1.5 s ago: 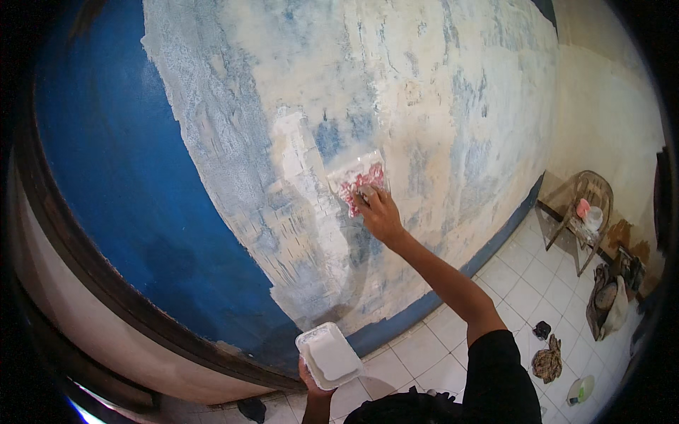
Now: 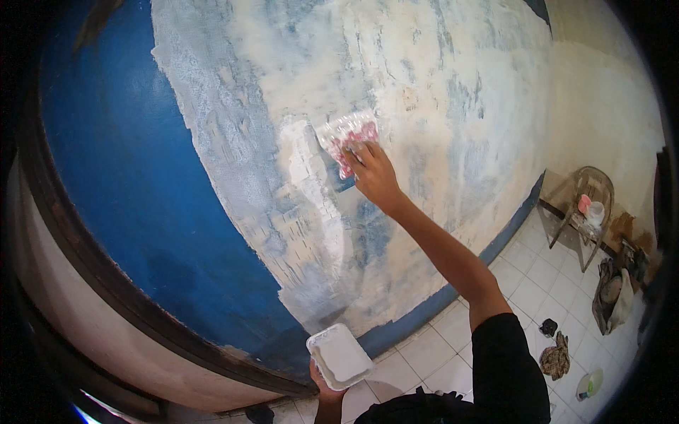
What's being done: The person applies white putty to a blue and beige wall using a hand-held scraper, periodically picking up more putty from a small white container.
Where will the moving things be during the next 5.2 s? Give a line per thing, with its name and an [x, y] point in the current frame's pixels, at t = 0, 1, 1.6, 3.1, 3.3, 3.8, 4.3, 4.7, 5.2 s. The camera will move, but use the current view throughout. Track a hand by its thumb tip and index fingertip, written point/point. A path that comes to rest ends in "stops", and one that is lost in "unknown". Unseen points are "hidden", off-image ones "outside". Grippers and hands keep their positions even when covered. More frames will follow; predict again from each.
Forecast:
red putty-covered scraper: [350, 139] [355, 147] [372, 209] [376, 240] [380, 226] [377, 189] [343, 136] [364, 230] [357, 212]
right hand: [359, 169]/[347, 152] [365, 180]/[354, 162] [381, 239]/[370, 223] [381, 258]/[372, 247] [383, 248]/[375, 236] [380, 208]/[372, 195] [353, 168]/[343, 150] [368, 249]/[359, 239] [358, 243]/[353, 230]

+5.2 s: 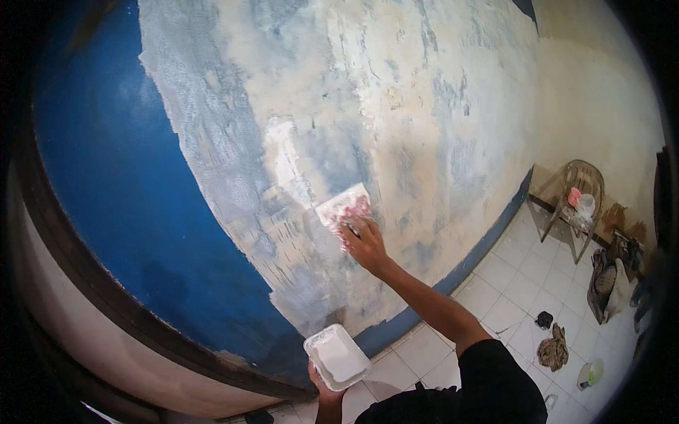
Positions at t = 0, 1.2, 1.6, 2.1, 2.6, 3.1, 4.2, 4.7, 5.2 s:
red putty-covered scraper: [346, 211] [517, 322] [482, 301] [450, 311] [405, 314] [396, 307] [392, 262] [367, 235] [396, 241]
small white putty container: [337, 357] [452, 330] [457, 324] [438, 324] [389, 327] [368, 319] [367, 309] [348, 334] [345, 346]
left hand: [309, 361]/[327, 344] [426, 336]/[452, 313] [431, 329]/[445, 311] [414, 326]/[430, 311] [365, 328]/[383, 313] [342, 318]/[361, 305] [341, 309]/[359, 294] [323, 336]/[339, 321] [317, 348]/[334, 333]
right hand: [348, 242]/[343, 229] [527, 314]/[521, 316] [492, 296]/[491, 291] [460, 310]/[459, 302] [415, 318]/[416, 306] [400, 309]/[402, 302] [401, 260]/[399, 268] [377, 215]/[377, 229] [408, 228]/[403, 243]

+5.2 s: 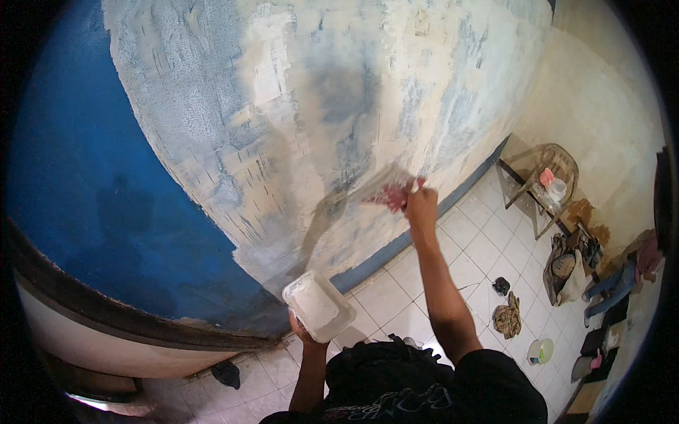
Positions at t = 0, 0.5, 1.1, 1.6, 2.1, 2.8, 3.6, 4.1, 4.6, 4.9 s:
red putty-covered scraper: [390, 191] [359, 194] [350, 149] [367, 195] [348, 137] [372, 194] [371, 195] [351, 98] [426, 246] [385, 244]
small white putty container: [318, 306] [322, 316] [324, 313] [325, 318] [321, 320] [317, 322] [320, 324] [319, 323] [334, 320] [321, 327]
left hand: [288, 309]/[306, 290] [291, 318]/[310, 299] [294, 316]/[312, 298] [294, 322]/[311, 303] unknown
right hand: [407, 177]/[400, 195] [376, 183]/[367, 198] [372, 125]/[369, 142] [380, 179]/[379, 194] [369, 106]/[368, 123] [387, 181]/[385, 195] [385, 181]/[381, 194] [378, 66]/[372, 87] [441, 241]/[433, 248] [385, 248]/[382, 244]

